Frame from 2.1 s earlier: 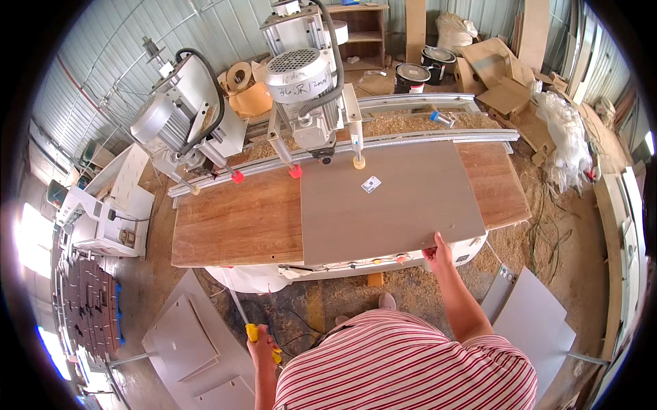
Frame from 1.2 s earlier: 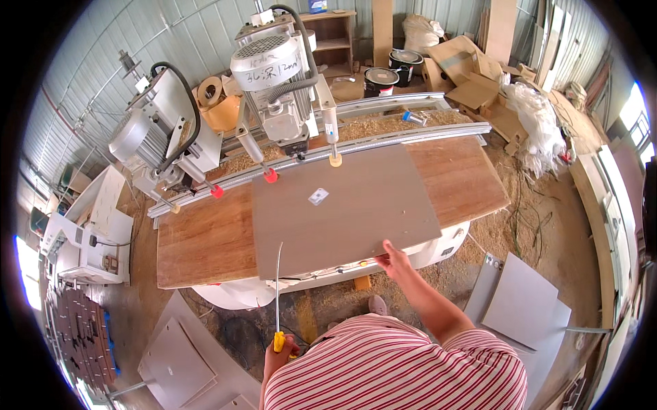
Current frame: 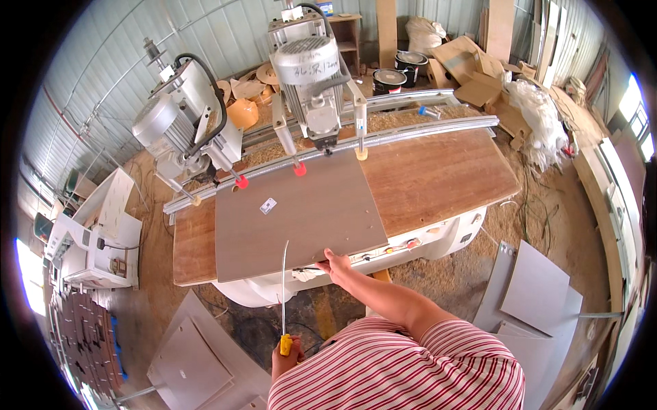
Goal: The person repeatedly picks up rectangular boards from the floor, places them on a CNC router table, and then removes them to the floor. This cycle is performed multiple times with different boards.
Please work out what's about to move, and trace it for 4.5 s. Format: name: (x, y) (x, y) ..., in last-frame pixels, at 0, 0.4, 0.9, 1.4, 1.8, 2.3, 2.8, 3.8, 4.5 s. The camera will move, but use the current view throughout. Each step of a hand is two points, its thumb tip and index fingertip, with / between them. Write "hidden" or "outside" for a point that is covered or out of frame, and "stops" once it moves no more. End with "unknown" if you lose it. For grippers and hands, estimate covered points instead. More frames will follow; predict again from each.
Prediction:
yellow air blow gun with long nozzle: (285, 343) (286, 345) (292, 353) (312, 352) (276, 342) (309, 296) (321, 350) outside outside
taupe rectangular board with label: (296, 217) (296, 218) (295, 216) (295, 216) (295, 216) (301, 233) (300, 288) outside outside
left hand: (298, 340)/(299, 340) (299, 341)/(299, 342) (299, 348)/(302, 351) (325, 350)/(325, 352) (287, 335)/(290, 341) (316, 286)/(315, 287) (329, 338)/(327, 339) outside outside
right hand: (326, 248)/(325, 251) (326, 249)/(323, 254) (344, 265)/(343, 271) (393, 273)/(392, 276) (394, 246)/(391, 255) (386, 276)/(384, 277) (377, 257)/(366, 253) outside outside

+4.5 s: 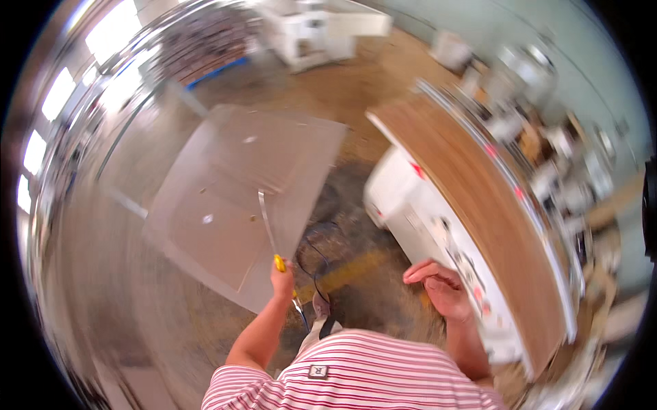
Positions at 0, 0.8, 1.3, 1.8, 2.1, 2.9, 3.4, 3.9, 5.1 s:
yellow air blow gun with long nozzle: (279, 263) (459, 322) (478, 350) (476, 358) (451, 346) (473, 357) (460, 391) (450, 392) (466, 293)
wide taupe board with label: outside outside outside outside outside outside outside outside (506, 340)
left hand: (289, 265)/(285, 263) (455, 329)/(461, 328) (471, 358)/(470, 357) (470, 366)/(471, 361) (452, 348)/(446, 346) (468, 365)/(466, 362) (455, 397)/(452, 397) (443, 401)/(437, 400) (467, 307)/(464, 303)

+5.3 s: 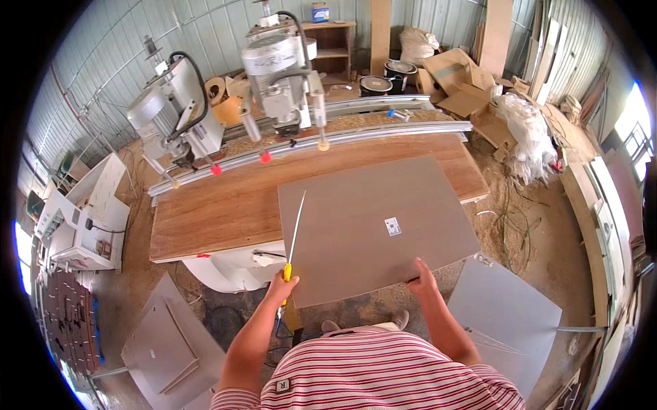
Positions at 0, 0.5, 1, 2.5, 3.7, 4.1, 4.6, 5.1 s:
yellow air blow gun with long nozzle: (287, 273) (253, 304) (258, 315) (270, 315) (273, 296) (244, 311) (228, 320) (228, 317)
wide taupe board with label: (372, 230) (358, 199) (355, 195) (360, 197) (338, 202) (290, 209) (268, 211) (267, 210)
left hand: (299, 277)/(295, 272) (264, 304)/(262, 294) (270, 314)/(269, 308) (277, 315)/(274, 312) (286, 300)/(289, 298) (257, 315)/(260, 312) (239, 323)/(243, 321) (239, 321)/(242, 318)
right hand: (419, 261)/(416, 260) (391, 229)/(389, 231) (373, 229)/(371, 232) (388, 229)/(387, 232) (385, 237)/(382, 239) (329, 244)/(328, 248) (304, 241)/(303, 246) (301, 241)/(302, 245)

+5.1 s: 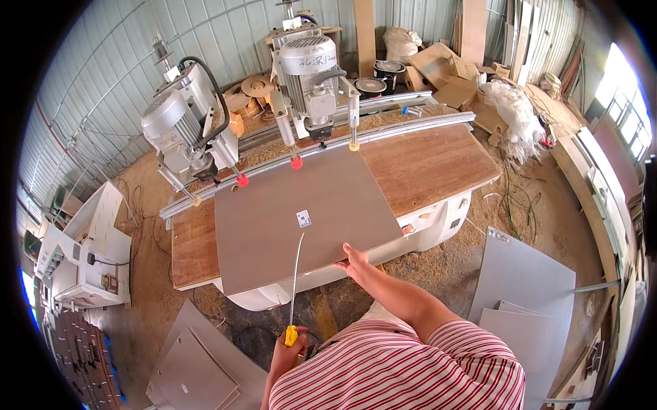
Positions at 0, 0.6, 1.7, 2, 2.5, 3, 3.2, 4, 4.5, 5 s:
yellow air blow gun with long nozzle: (291, 335) (295, 332) (314, 333) (270, 315) (306, 324) (291, 391) (276, 404) (240, 398) (282, 399) (357, 336)
wide taupe board with label: (303, 217) (304, 220) (300, 224) (297, 226) (315, 252) (267, 321) (251, 344) (199, 387) (199, 387) hidden
left hand: (305, 336)/(306, 332) (309, 333)/(308, 334) (318, 332)/(317, 331) (281, 301)/(280, 302) (312, 310)/(310, 313) (289, 379)/(288, 379) (272, 394)/(273, 392) (240, 393)/(242, 394) (282, 393)/(281, 391) (367, 342)/(365, 338)
right hand: (344, 243)/(343, 248) (344, 247)/(344, 254) (402, 224)/(398, 232) (391, 223)/(388, 227) (393, 227)/(388, 224) (288, 279)/(283, 266) (246, 318)/(241, 306) (221, 359)/(224, 357) (343, 315)/(346, 315) (412, 309)/(411, 312)

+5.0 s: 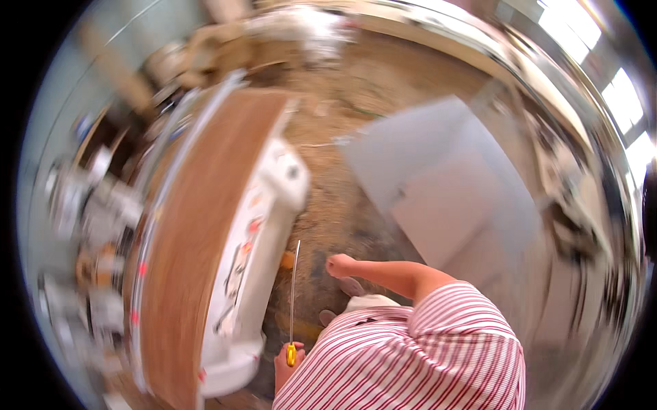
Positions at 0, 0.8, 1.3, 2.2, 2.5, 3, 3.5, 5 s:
yellow air blow gun with long nozzle: (292, 355) (350, 277) (368, 256) (396, 201) (376, 189) (299, 305) (165, 356) (248, 348)
long taupe board with label: (441, 213) (467, 200) (469, 214) (459, 186) (439, 175) (351, 100) (166, 221) (202, 199)
left hand: (303, 352)/(299, 349) (360, 285)/(358, 281) (377, 263)/(373, 262) (405, 221)/(403, 205) (389, 212)/(382, 191) (325, 297)/(310, 289) (167, 341)/(164, 339) (243, 336)/(243, 338)
right hand: (329, 273)/(333, 275) (424, 276)/(431, 281) (436, 279)/(442, 286) (421, 231)/(418, 244) (418, 218)/(404, 221) (393, 148)/(378, 153) (245, 150)/(257, 138) (248, 214)/(224, 217)

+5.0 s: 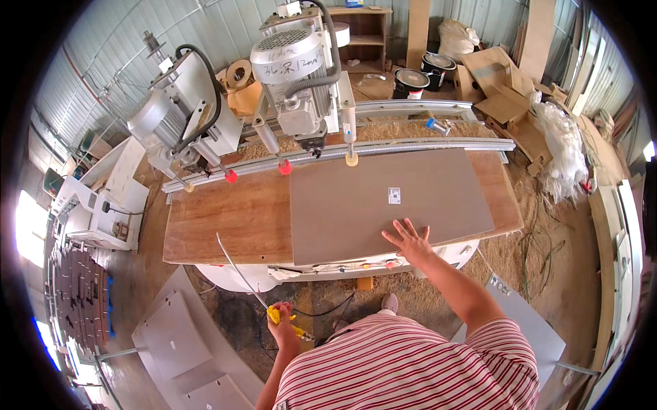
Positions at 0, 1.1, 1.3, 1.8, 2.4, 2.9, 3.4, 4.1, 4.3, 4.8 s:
yellow air blow gun with long nozzle: (274, 315) (283, 324) (284, 323) (278, 327) (282, 321) (297, 320) (261, 343) (247, 348) (248, 344) (251, 337)
long taupe board with label: (390, 204) (391, 201) (391, 200) (391, 199) (389, 200) (354, 203) (274, 209) (265, 211) stops
left hand: (283, 306)/(280, 305) (293, 323)/(293, 322) (294, 322)/(294, 321) (288, 325)/(290, 328) (296, 316)/(297, 319) (309, 317)/(309, 318) (271, 339)/(272, 339) (256, 345)/(258, 344) (258, 342)/(260, 341) (261, 335)/(263, 334)
right hand: (398, 255)/(385, 233) (398, 249)/(398, 219) (397, 249)/(397, 219) (425, 252)/(432, 216) (466, 242)/(477, 206) (423, 250)/(435, 217) (327, 255)/(340, 226) (316, 253)/(334, 228) stops

